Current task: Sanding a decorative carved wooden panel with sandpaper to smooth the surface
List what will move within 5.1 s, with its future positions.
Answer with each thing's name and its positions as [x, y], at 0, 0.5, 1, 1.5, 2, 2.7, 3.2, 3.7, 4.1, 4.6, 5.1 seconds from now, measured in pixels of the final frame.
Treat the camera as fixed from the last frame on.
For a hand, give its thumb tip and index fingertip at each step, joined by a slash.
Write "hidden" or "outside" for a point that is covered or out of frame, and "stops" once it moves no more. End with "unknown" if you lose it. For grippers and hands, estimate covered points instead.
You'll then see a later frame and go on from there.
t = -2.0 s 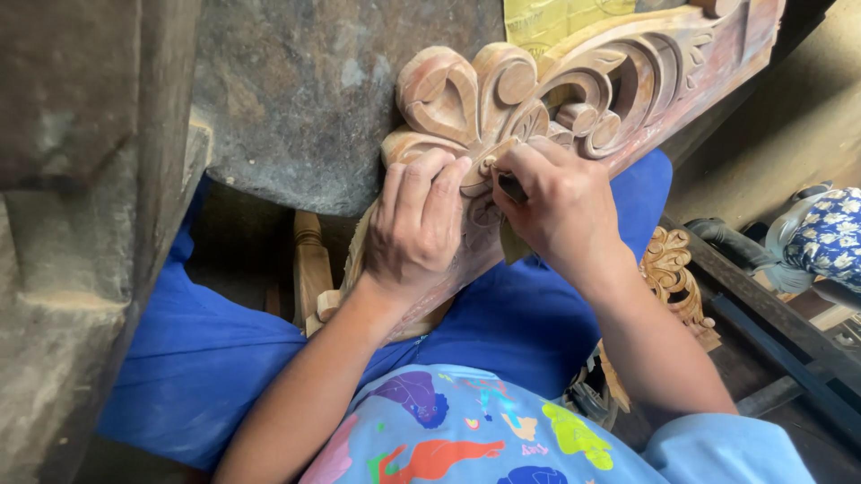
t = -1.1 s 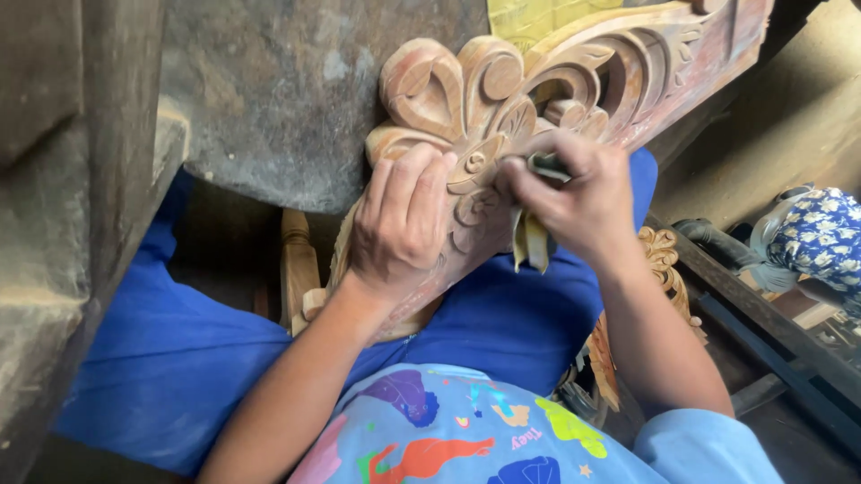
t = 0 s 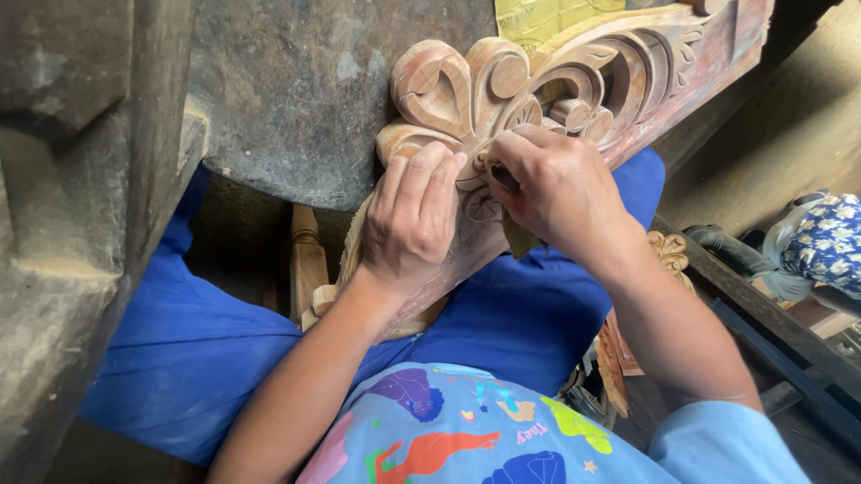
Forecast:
carved wooden floral panel: [518, 134] [510, 136] [532, 164] [539, 173] [531, 187] [531, 187] [531, 187] [532, 166] [525, 163] [522, 171] [524, 170]
small folded sandpaper: [511, 208] [531, 172] [569, 254] [566, 291] [551, 316] [489, 358] [511, 333] [523, 239] [523, 212] [527, 234] [511, 229]
left hand: [456, 166]/[458, 155] [456, 172]/[467, 152] [479, 196]/[495, 175] [520, 241]/[532, 205] [514, 372]/[504, 331] [478, 350]/[474, 332] [496, 344]/[494, 335] [492, 134]/[483, 68] [484, 111]/[472, 57] stops
right hand: [493, 182]/[507, 166] [518, 125]/[528, 129] [576, 219]/[579, 209] [571, 267]/[575, 255] [553, 304]/[568, 274] [493, 352]/[493, 343] [509, 311]/[516, 296] [516, 216]/[524, 214] [508, 209]/[515, 217] [506, 217]/[508, 212] [515, 222]/[502, 206]

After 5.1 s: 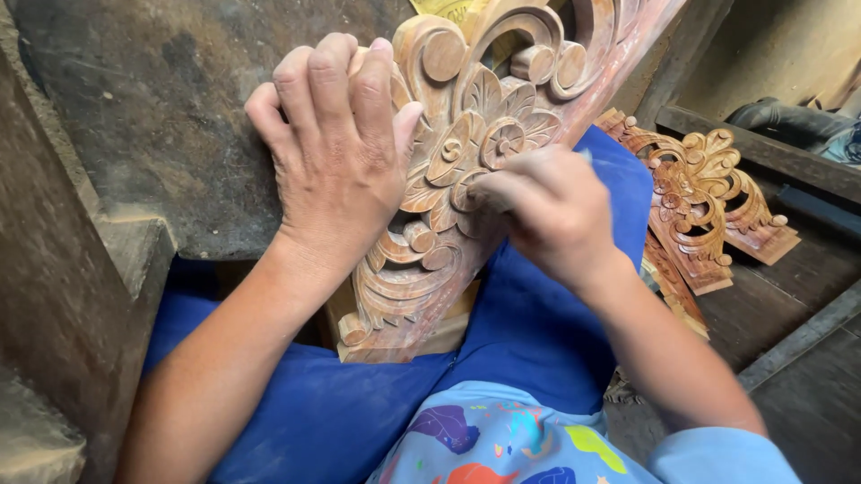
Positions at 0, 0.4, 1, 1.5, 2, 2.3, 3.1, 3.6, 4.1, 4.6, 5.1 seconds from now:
carved wooden floral panel: [498, 132] [498, 132] [497, 137] [500, 136] [503, 134] [505, 139] [514, 138] [513, 139] [527, 108] [548, 140] [584, 171]
small folded sandpaper: [495, 204] [555, 148] [559, 148] [489, 230] [485, 240] [497, 240] [505, 209] [542, 222] [565, 258] [534, 263] [440, 299]
left hand: [423, 98]/[374, 49] [422, 101]/[374, 52] [419, 103]/[375, 53] [420, 101]/[376, 49] [418, 99]/[374, 48] [423, 98]/[382, 55] [427, 104]/[387, 52] [424, 105]/[389, 50] [396, 148]/[376, 108] [482, 280]/[468, 244] [449, 283]/[448, 268]
right hand: [497, 196]/[478, 183] [486, 210]/[463, 197] [483, 204]/[471, 188] [475, 193]/[492, 194] [475, 190]/[489, 195] [483, 190]/[499, 202] [465, 205]/[479, 206] [518, 198]/[526, 196] [557, 238]/[573, 223] [529, 247]/[543, 206] [596, 193]/[611, 156]

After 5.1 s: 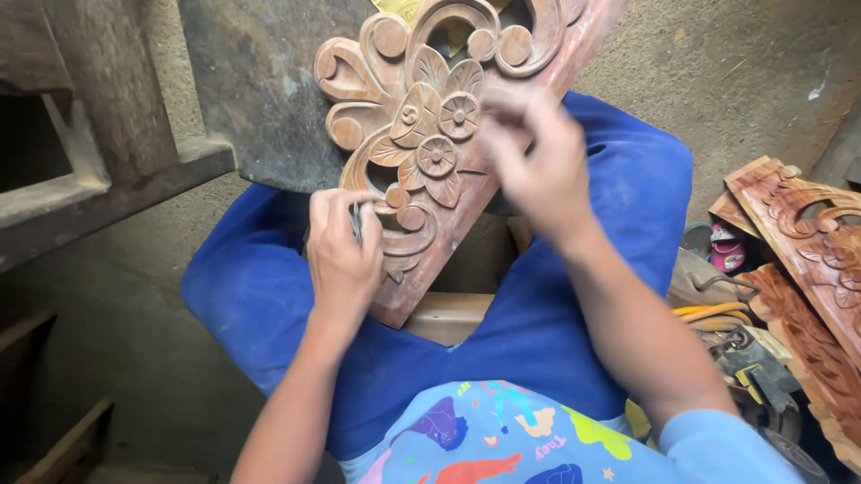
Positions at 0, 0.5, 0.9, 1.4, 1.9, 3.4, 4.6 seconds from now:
carved wooden floral panel: [452, 110] [463, 102] [470, 99] [474, 98] [464, 110] [466, 105] [457, 111]
small folded sandpaper: [358, 221] [419, 175] [431, 164] [445, 157] [462, 144] [488, 79] [486, 114]
left hand: [367, 209]/[370, 198] [397, 192]/[388, 196] [405, 184]/[393, 190] [414, 183]/[401, 185] [432, 164]/[420, 172] [447, 121]/[432, 125] [438, 161]/[452, 128]
right hand: [475, 135]/[477, 99] [486, 4]/[494, 1] [491, 7]/[499, 0] [497, 8]/outside [491, 9]/[506, 16] [501, 5]/outside [496, 7]/[497, 3]

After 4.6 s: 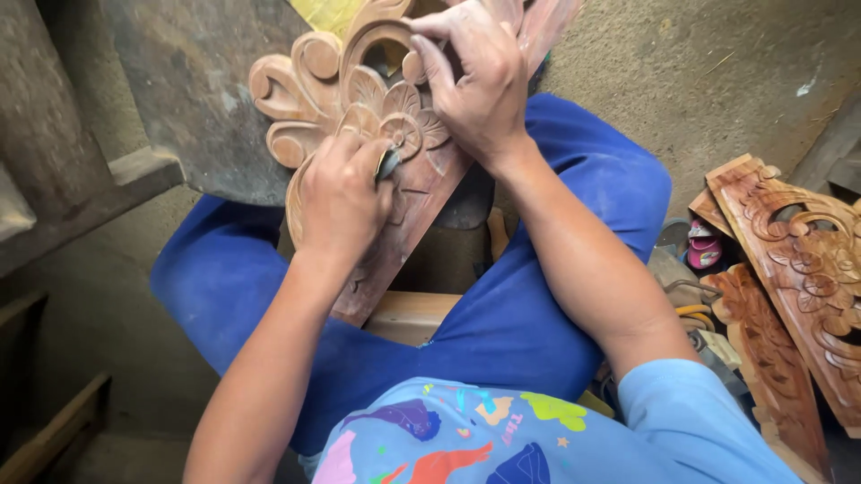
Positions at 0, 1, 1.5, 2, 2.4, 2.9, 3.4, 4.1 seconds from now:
carved wooden floral panel: [400, 126] [395, 122] [395, 122] [395, 122] [395, 122] [403, 122] [419, 122] [416, 128]
small folded sandpaper: [387, 163] [158, 37] [93, 66] [8, 103] [8, 103] [8, 103] hidden hidden
yellow sandpaper sheet: [327, 13] outside outside outside [403, 248] [396, 150] [417, 169] [430, 133]
left hand: [377, 180]/[388, 148] [208, 40]/[173, 10] outside [258, 114]/[218, 84] [397, 250]/[408, 278] [289, 70]/[266, 44] [308, 37]/[284, 14] [300, 37]/[284, 41]

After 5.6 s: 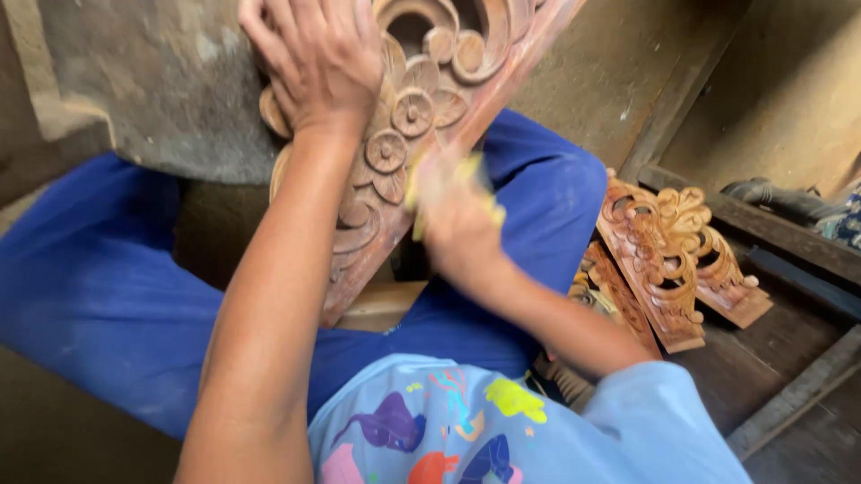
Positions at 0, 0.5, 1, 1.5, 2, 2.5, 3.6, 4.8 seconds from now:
carved wooden floral panel: [410, 105] [408, 108] [406, 103] [403, 96] [389, 118] [405, 96] [404, 104] [394, 141]
yellow sandpaper sheet: [451, 188] [433, 208] [552, 105] [560, 28] [450, 80] [480, 255] [402, 277] [321, 327]
right hand: [451, 189]/[434, 152] [451, 220]/[423, 180] [510, 168]/[510, 112] [541, 74]/[554, 3] [444, 129]/[424, 78] [469, 274]/[460, 251] [398, 299]/[369, 287] [341, 346]/[302, 338]

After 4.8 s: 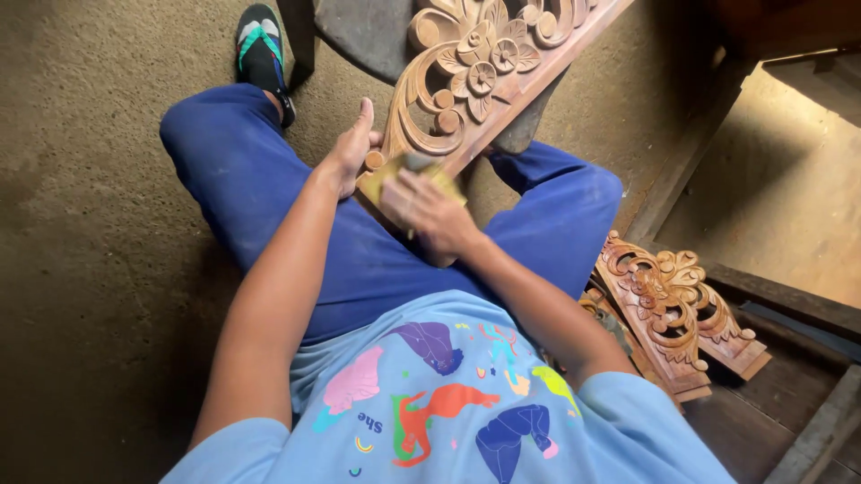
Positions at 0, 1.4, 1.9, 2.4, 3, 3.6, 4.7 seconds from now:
carved wooden floral panel: [498, 54] [469, 40] [463, 29] [478, 22] [486, 39] [496, 19] [526, 12]
yellow sandpaper sheet: [408, 186] [392, 134] [391, 122] [409, 81] outside outside outside
left hand: [368, 97]/[405, 143] [389, 59]/[372, 97] [323, 10]/[362, 75] [344, 20]/[376, 81] [398, 62]/[382, 74] [414, 52]/[400, 46] outside
right hand: [417, 211]/[390, 192] [405, 176]/[372, 161] [405, 139]/[374, 123] [443, 95]/[394, 64] [418, 15]/outside [555, 8]/outside [588, 13]/outside

